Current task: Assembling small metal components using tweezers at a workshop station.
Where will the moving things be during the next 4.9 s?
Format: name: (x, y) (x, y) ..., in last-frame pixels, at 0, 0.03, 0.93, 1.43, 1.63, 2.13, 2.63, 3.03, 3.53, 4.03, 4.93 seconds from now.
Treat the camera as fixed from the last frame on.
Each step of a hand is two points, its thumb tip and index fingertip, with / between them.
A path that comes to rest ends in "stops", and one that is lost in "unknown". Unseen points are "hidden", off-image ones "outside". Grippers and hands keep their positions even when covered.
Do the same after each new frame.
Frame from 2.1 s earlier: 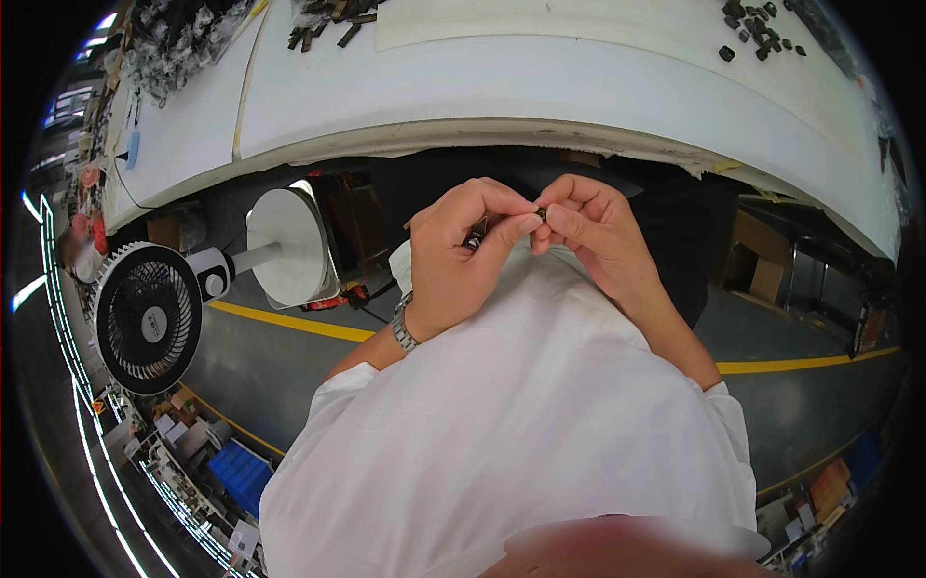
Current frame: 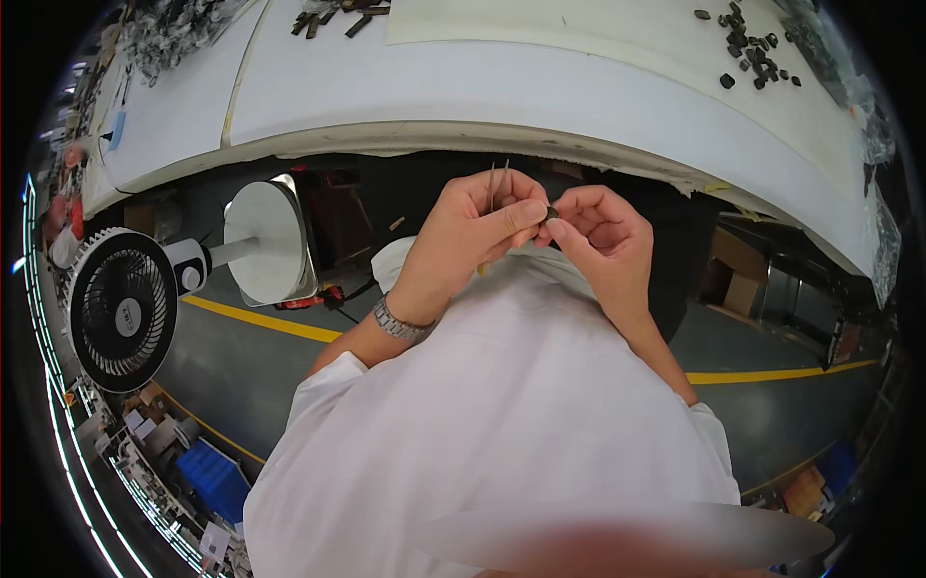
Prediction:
metal tweezers: (493, 205) (497, 208) (528, 232) (536, 227) (534, 231) (529, 228) (515, 281) (526, 260) (525, 263) (527, 270) (518, 273)
small dark metal loop: (550, 212) (552, 215) (554, 223) (544, 232) (547, 233) (536, 230) (528, 281) (547, 259) stops
left hand: (539, 199)/(541, 205) (540, 198)/(543, 205) (515, 243)/(534, 213) (523, 240)/(537, 219) (522, 243)/(534, 222) (504, 241)/(526, 222) (503, 279)/(501, 285) (521, 257)/(522, 283) (527, 266)/(524, 273) (528, 271)/(525, 285) (513, 277)/(526, 268)
right hand: (553, 224)/(555, 212) (555, 223)/(558, 211) (550, 233)/(564, 217) (547, 241)/(555, 233) (548, 243)/(559, 229) (533, 237)/(545, 215) (535, 283)/(526, 272) (555, 263)/(536, 251) (550, 272)/(544, 252) (550, 271)/(549, 263) (544, 270)/(538, 259)

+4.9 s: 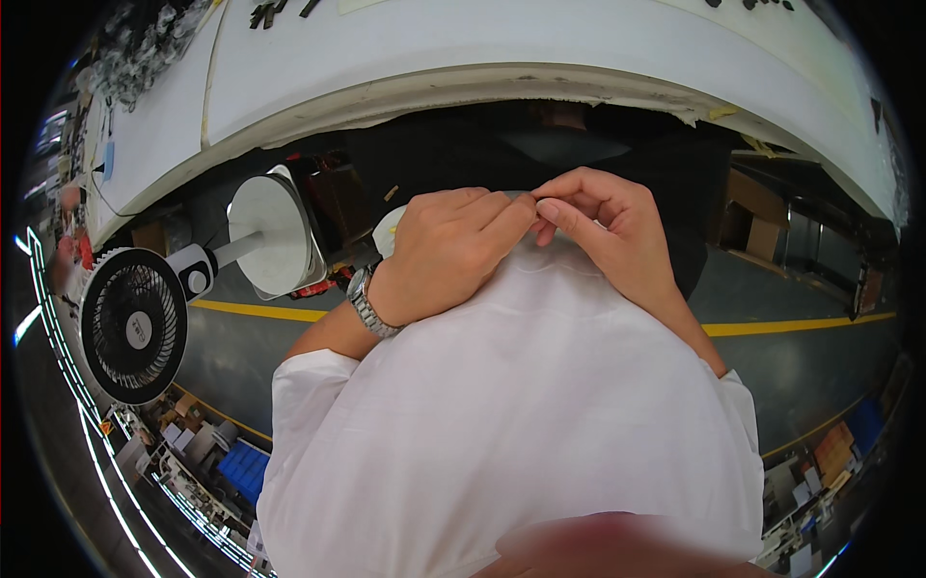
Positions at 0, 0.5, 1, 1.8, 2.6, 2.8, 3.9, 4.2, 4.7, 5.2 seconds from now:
metal tweezers: (515, 217) (511, 220) (541, 225) (539, 191) (461, 197) (461, 198) (520, 174) (533, 169) (509, 167) (532, 180)
small dark metal piece: hidden hidden hidden outside outside (502, 222) (583, 188) (570, 170) (520, 163) (535, 166)
left hand: (512, 223)/(524, 211) (517, 223)/(523, 224) (534, 214)/(536, 244) (534, 187)/(539, 220) (501, 203)/(509, 198) (512, 185)/(512, 194) (570, 191)/(569, 173) (561, 179)/(557, 164) (517, 161)/(515, 151) (529, 174)/(525, 167)
right hand: (544, 212)/(537, 201) (547, 226)/(547, 196) (555, 234)/(561, 221) outside outside (549, 196)/(552, 180) (585, 178)/(574, 178) (573, 169)/(563, 171) (537, 160)/(527, 160) (550, 156)/(539, 161)

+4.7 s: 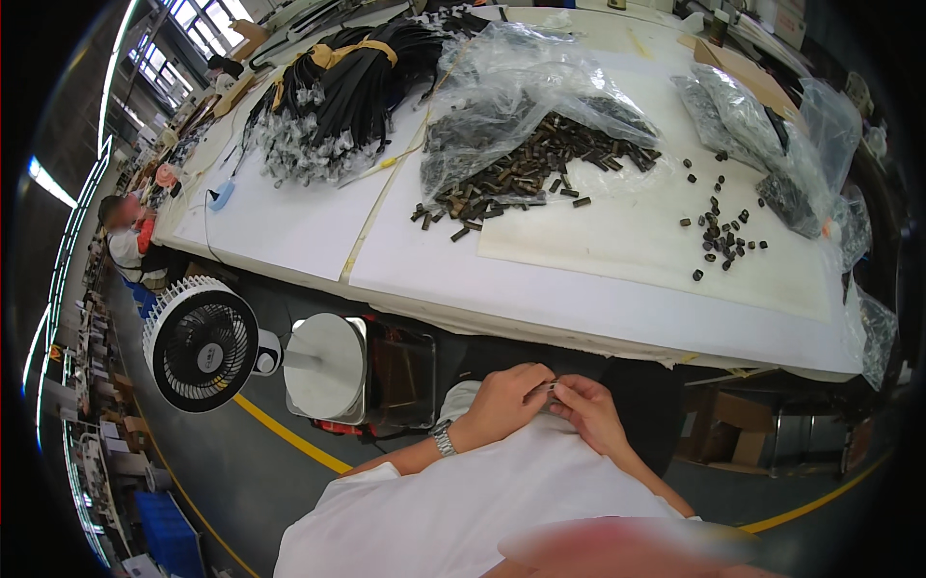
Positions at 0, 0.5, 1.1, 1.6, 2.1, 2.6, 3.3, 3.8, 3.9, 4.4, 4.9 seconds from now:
metal tweezers: (541, 387) (554, 400) (525, 396) (522, 406) (532, 413) (531, 388) (507, 403) (500, 394) (502, 395) (511, 384) (544, 393)
small dark metal piece: (551, 386) (561, 391) (556, 408) (550, 422) (553, 426) (557, 388) (550, 394) (546, 393) (549, 396) (555, 393) (568, 386)
left hand: (548, 384)/(548, 377) (553, 395)/(552, 389) (549, 411)/(549, 406) (546, 418)/(543, 416) (549, 429)/(543, 425) (554, 395)/(550, 392) (542, 393)/(539, 385) (541, 392)/(536, 390) (542, 393)/(537, 391) (548, 388)/(546, 390) (535, 402)/(549, 383)
right hand: (561, 386)/(553, 385) (571, 385)/(561, 387) (563, 413)/(554, 410) (556, 422)/(552, 423) (558, 435)/(562, 427) (559, 395)/(563, 387) (555, 389)/(548, 384) (554, 392)/(548, 390) (554, 393)/(551, 391) (556, 396)/(556, 391) (570, 391)/(575, 384)

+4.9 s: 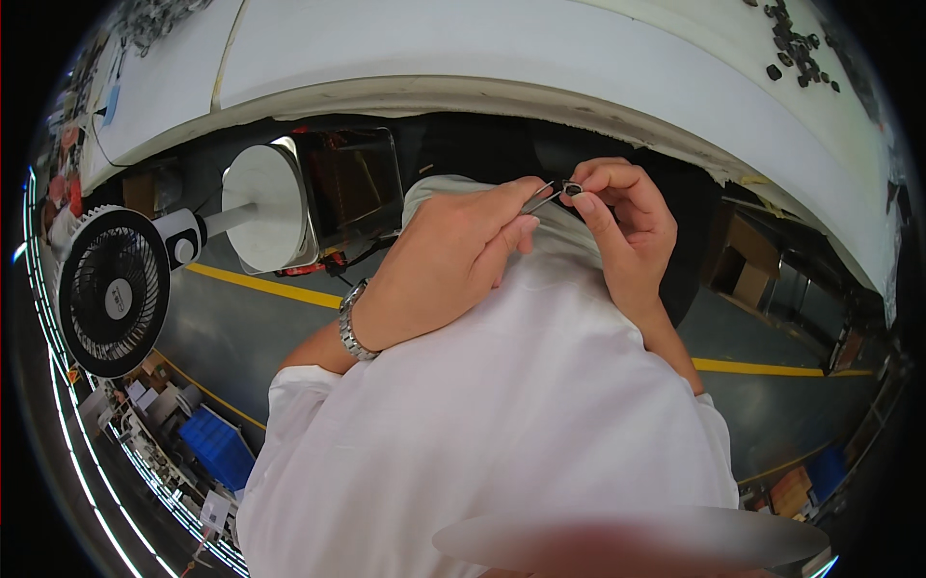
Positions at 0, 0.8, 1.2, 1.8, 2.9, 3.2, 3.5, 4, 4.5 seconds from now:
metal tweezers: (535, 201) (553, 197) (550, 195) (542, 193) (535, 244) (534, 231) (537, 237) (510, 255) (547, 211)
small dark metal piece: (572, 189) (565, 196) (560, 191) (551, 190) (552, 234) (545, 229) (550, 232) (557, 220) (569, 200)
left hand: (522, 216)/(542, 184) (529, 218)/(549, 192) (531, 212)/(546, 188) (504, 218)/(519, 199) (533, 253)/(512, 284) (538, 241)/(517, 270) (534, 243)/(518, 276) (544, 235)/(522, 283) (549, 219)/(547, 245)
right hand: (575, 197)/(583, 187) (561, 205)/(579, 184) (564, 204)/(574, 192) (557, 204)/(566, 182) (549, 229)/(534, 220) (553, 229)/(545, 211) (558, 231)/(551, 215) (568, 220)/(548, 214) (588, 198)/(566, 193)

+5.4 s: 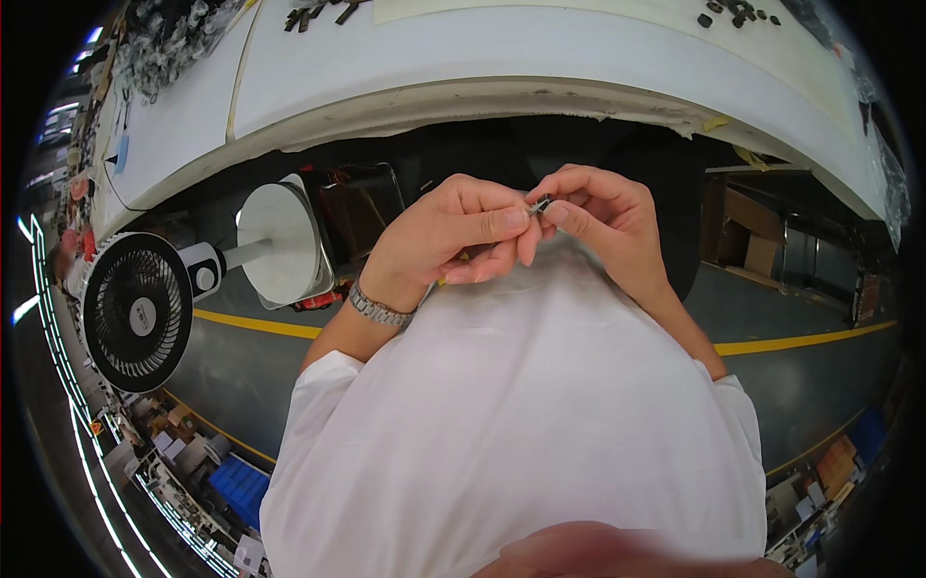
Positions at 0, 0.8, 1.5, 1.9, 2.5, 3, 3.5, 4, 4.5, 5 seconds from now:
metal tweezers: (527, 212) (517, 207) (588, 225) (632, 213) (601, 159) outside outside (522, 21) (500, 112) (509, 141)
small dark metal piece: (546, 202) (557, 187) (597, 219) (657, 210) (683, 143) outside hidden hidden hidden hidden
small dark metal piece: outside outside outside outside outside outside outside (582, 26) (563, 81) (547, 127)
left hand: (527, 206)/(521, 259) (510, 215)/(521, 206) (587, 225)/(577, 268) (636, 209)/(624, 219) (611, 171)/(603, 189) outside outside (577, 42)/(575, 50) (542, 125)/(549, 137) (542, 134)/(537, 140)
right hand: (551, 212)/(534, 193) (558, 204)/(554, 175) (602, 228)/(598, 201) (659, 218)/(656, 178) (678, 154)/(680, 143) outside (600, 87)/(592, 64) (598, 84)/(600, 36) (554, 150)/(522, 98) (549, 138)/(540, 106)

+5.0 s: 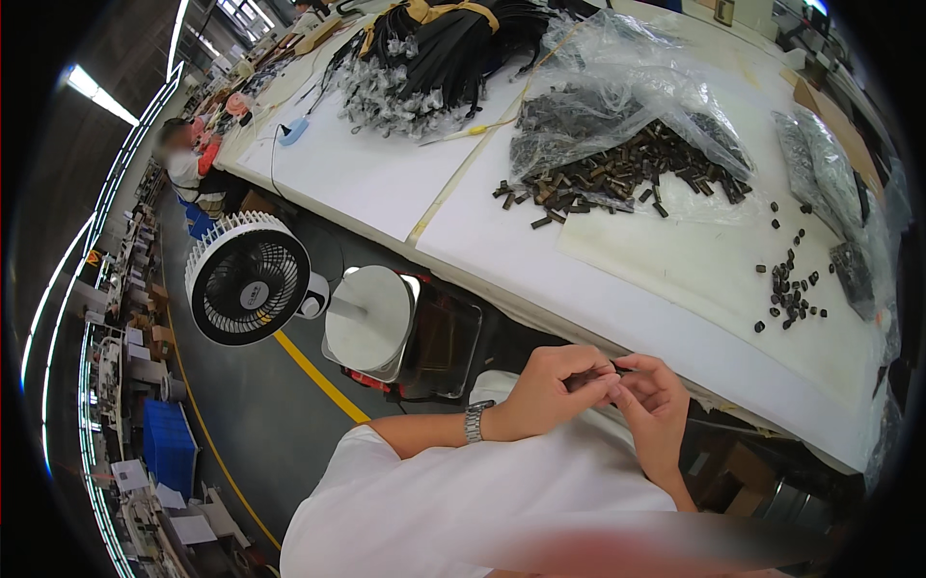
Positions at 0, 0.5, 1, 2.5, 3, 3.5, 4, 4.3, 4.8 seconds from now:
metal tweezers: (590, 374) (586, 384) (588, 390) (609, 389) (613, 402) (600, 398) (587, 393) (603, 407) (582, 415)
small dark metal piece: (618, 379) (606, 409) (617, 400) (603, 406) (600, 405) (597, 403) (593, 419) stops
left hand: (612, 380)/(607, 381) (599, 400)/(591, 394) (603, 389)/(597, 415) (599, 401)/(592, 397) (602, 399)/(595, 394) (597, 407)/(585, 398) (594, 416)/(590, 417) (599, 424)/(595, 423) (588, 435)/(581, 430)
right hand: (614, 383)/(621, 359) (606, 418)/(606, 420) (617, 407)/(615, 399) (616, 400)/(617, 404) (624, 391)/(612, 393) (616, 396)/(614, 397) (616, 410)/(614, 409) (618, 418)/(622, 416) (601, 440)/(605, 436)

